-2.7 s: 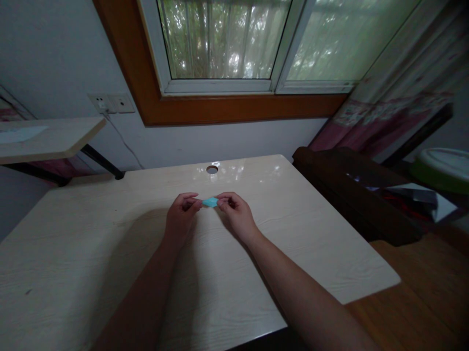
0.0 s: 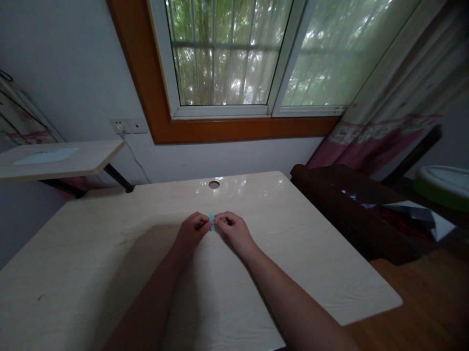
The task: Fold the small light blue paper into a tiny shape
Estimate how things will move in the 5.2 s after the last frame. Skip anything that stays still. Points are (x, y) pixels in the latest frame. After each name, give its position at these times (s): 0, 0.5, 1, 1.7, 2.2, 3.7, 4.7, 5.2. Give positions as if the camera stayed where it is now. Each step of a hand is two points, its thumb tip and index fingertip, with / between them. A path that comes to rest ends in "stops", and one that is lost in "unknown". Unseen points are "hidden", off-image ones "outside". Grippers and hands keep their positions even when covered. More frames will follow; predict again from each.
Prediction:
left hand: (212, 223)/(211, 226) (213, 225)/(211, 229) (213, 227)/(210, 232) stops

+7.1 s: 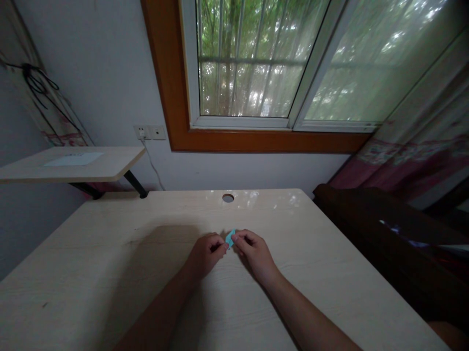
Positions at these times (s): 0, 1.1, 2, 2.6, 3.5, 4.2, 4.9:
left hand: (228, 245)/(225, 255) (227, 246)/(223, 252) (227, 244)/(223, 253) (220, 240)/(224, 230) (224, 243)/(227, 240) (224, 241)/(223, 236) (224, 242)/(222, 240)
right hand: (234, 237)/(234, 241) (233, 236)/(233, 241) (232, 240)/(235, 241) (233, 241)/(236, 240) (232, 244)/(233, 239) (230, 248)/(228, 247) (229, 251)/(224, 249)

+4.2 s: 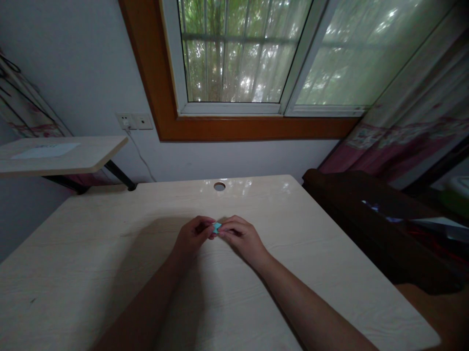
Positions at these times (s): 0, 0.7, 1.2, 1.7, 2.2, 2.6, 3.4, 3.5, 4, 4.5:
right hand: (220, 234)/(218, 233) (219, 236)/(215, 235) (220, 233)/(219, 234) (221, 231)/(223, 228) (222, 231)/(223, 228) (225, 228)/(226, 225) (222, 231)/(223, 232) (222, 232)/(223, 232) (224, 229)/(226, 226) (225, 228)/(224, 225)

